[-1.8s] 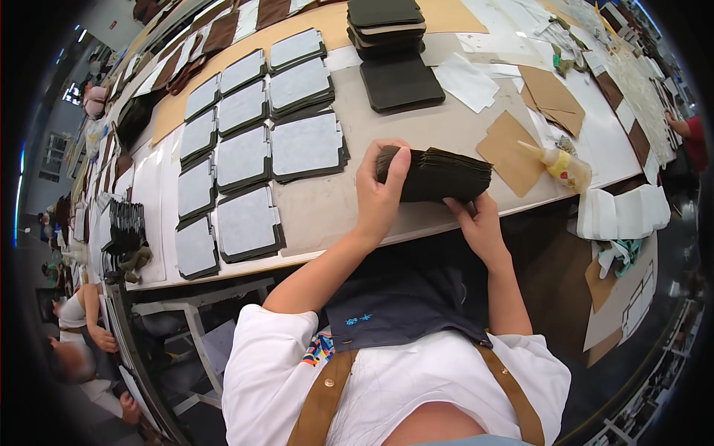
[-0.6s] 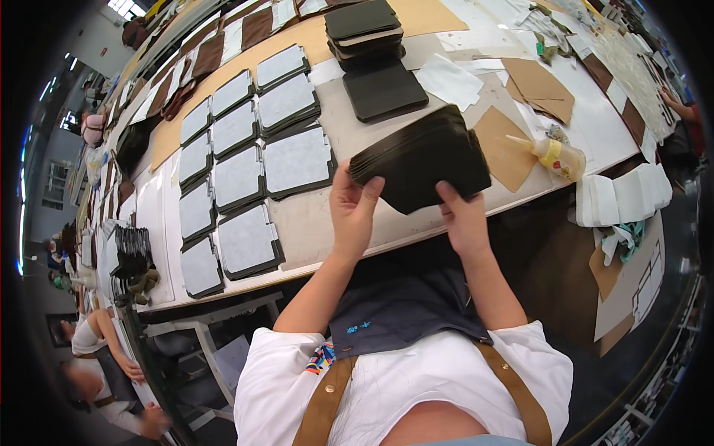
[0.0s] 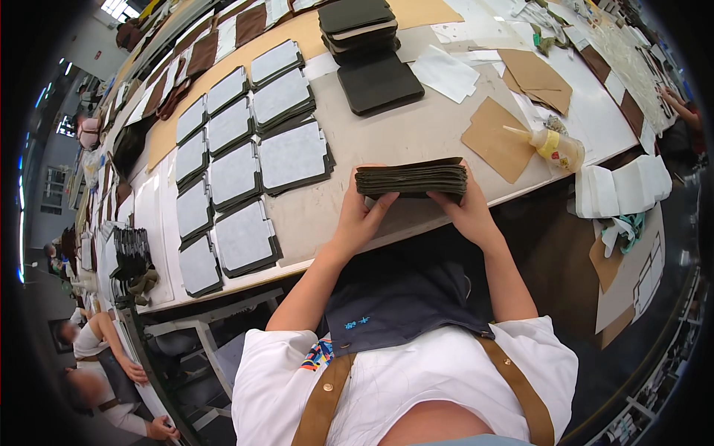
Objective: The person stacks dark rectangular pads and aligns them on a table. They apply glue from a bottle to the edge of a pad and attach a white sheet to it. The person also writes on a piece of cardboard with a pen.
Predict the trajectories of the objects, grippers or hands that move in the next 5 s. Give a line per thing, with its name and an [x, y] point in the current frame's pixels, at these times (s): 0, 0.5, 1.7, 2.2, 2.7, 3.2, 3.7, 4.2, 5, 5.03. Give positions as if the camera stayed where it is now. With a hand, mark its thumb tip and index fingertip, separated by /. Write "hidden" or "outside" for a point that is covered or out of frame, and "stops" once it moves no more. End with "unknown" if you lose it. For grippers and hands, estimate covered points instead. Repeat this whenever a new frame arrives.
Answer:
stack of dark rectangular pads: [411, 180] [410, 176] [403, 161] [406, 163] stops
left hand: [394, 193]/[386, 171] [386, 188]/[379, 172] [390, 178]/[370, 154] [383, 166]/[366, 136] [409, 143]/[405, 123] [429, 149]/[422, 122] [416, 144]/[409, 111] [400, 161]/[388, 125] [391, 152]/[380, 122] [390, 150]/[380, 118]
right hand: [434, 191]/[438, 167] [453, 191]/[444, 165] [437, 171]/[445, 143] [452, 171]/[462, 144] [440, 198]/[451, 151] [439, 196]/[448, 154] [437, 177]/[452, 134] [415, 147]/[412, 110] [397, 142]/[401, 104] [398, 137]/[403, 95]

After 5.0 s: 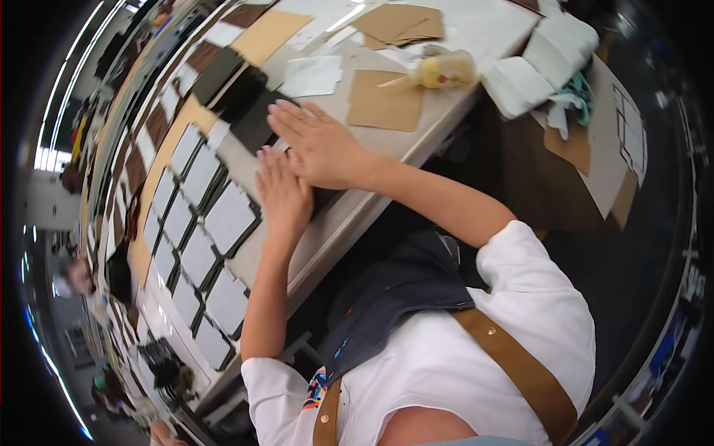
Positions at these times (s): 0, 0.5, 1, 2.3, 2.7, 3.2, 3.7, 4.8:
white pen: hidden hidden hidden [465, 167] [486, 177] [613, 160] [608, 170] [606, 163]
left hand: [300, 167]/[281, 145] [311, 158]/[286, 135] [344, 154]/[318, 123] [354, 157]/[327, 126] [343, 156]/[321, 126] unknown
right hand: [294, 154]/[279, 118] [332, 158]/[316, 137] [464, 172]/[462, 168] [468, 168]/[469, 157] [489, 179]/[490, 168] [612, 144]/[603, 141] [594, 138]/[591, 153] [593, 140]/[594, 157]

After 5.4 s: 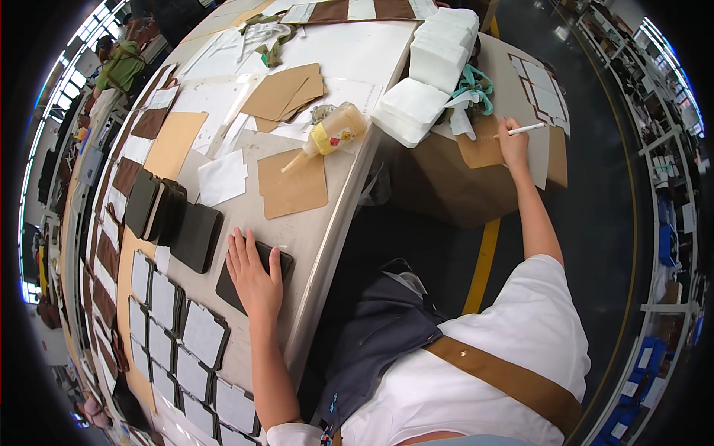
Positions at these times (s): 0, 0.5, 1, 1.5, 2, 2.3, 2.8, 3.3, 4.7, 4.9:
white pen: [521, 130] [521, 131] [520, 130] [534, 175] [534, 152] [538, 133] stops
brown cardboard piece with writing: [482, 142] [483, 147] [482, 150] [483, 150] [495, 132] [494, 132] [497, 134] [497, 133] [497, 139] [495, 141]
right hand: [501, 120]/[509, 133] [502, 123]/[508, 135] [501, 126]/[507, 136] [516, 140]/[512, 132] [523, 123]/[517, 119] [516, 113]/[512, 123] [518, 115]/[523, 133] [514, 117]/[520, 133] [515, 121]/[523, 134] [516, 123]/[523, 134]

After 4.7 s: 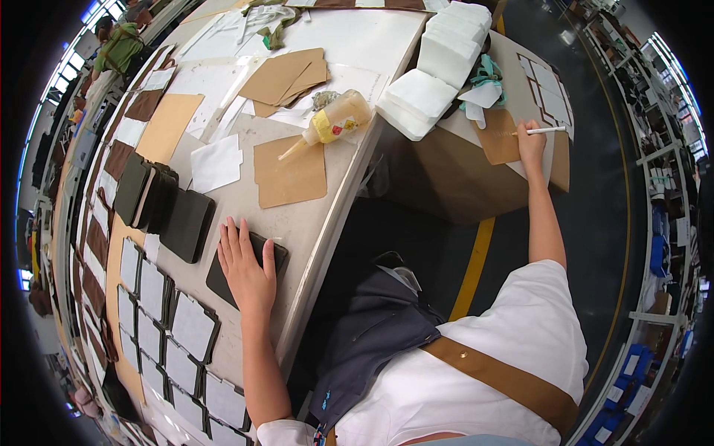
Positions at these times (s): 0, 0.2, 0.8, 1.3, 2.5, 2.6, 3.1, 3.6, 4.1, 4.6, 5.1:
white pen: [540, 130] [540, 132] [542, 132] [539, 138] [545, 147] [545, 148] [546, 149] [556, 147] [557, 153] [409, 232] hidden
right hand: [520, 121]/[526, 134] [520, 123]/[526, 135] [521, 127]/[526, 136] [516, 129]/[523, 140] [519, 130]/[527, 146] [520, 130]/[528, 146] [522, 129]/[528, 145] [539, 128]/[541, 146] [543, 130]/[543, 146] [401, 233]/[406, 241] [377, 212]/[373, 221]

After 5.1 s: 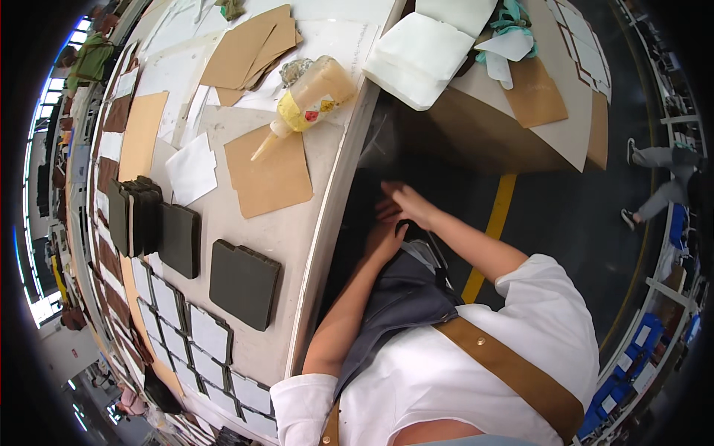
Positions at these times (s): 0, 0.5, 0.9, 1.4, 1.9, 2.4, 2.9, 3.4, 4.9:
brown cardboard piece with writing: [533, 93] [533, 93] [519, 100] [509, 93] [499, 103] stops
glue bottle with yellow label: [311, 97] [311, 97] [311, 97] [311, 97] [311, 97] [311, 97] [311, 97] [311, 97] outside
left hand: [408, 231]/[401, 219] [405, 224]/[401, 215] [403, 220]/[399, 212] [404, 217]/[399, 208] [370, 310]/[388, 305] [265, 315]/[231, 306] [271, 295]/[233, 286] [273, 294]/[234, 286] [300, 232]/[257, 201]
right hand: [385, 183]/[382, 189] [513, 130]/[483, 136] [500, 114]/[480, 121] [463, 101]/[440, 128] [327, 206]/[321, 217] [262, 265]/[230, 233] [263, 279]/[218, 246] [241, 256]/[212, 225] outside

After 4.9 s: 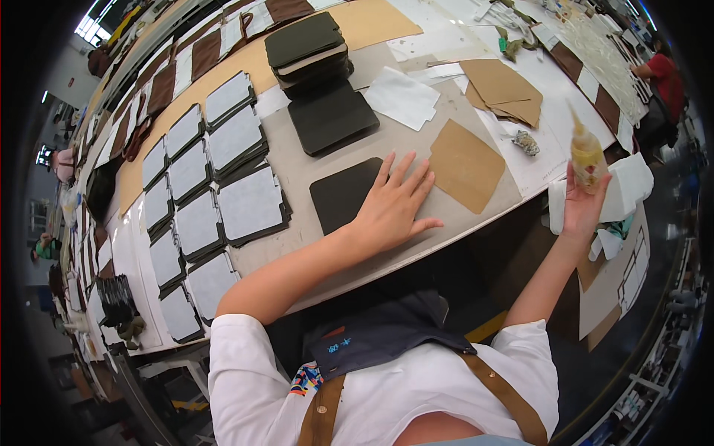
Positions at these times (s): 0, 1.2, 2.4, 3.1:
glue bottle with yellow label: [587, 157] [550, 170] [483, 156] [469, 151]
left hand: [440, 223]/[431, 173] [429, 216]/[419, 169] [411, 223]/[389, 171] [369, 257]/[357, 214]
right hand: [607, 175]/[592, 157] [565, 169]/[583, 147] [503, 155]/[510, 128] [488, 151]/[490, 131]

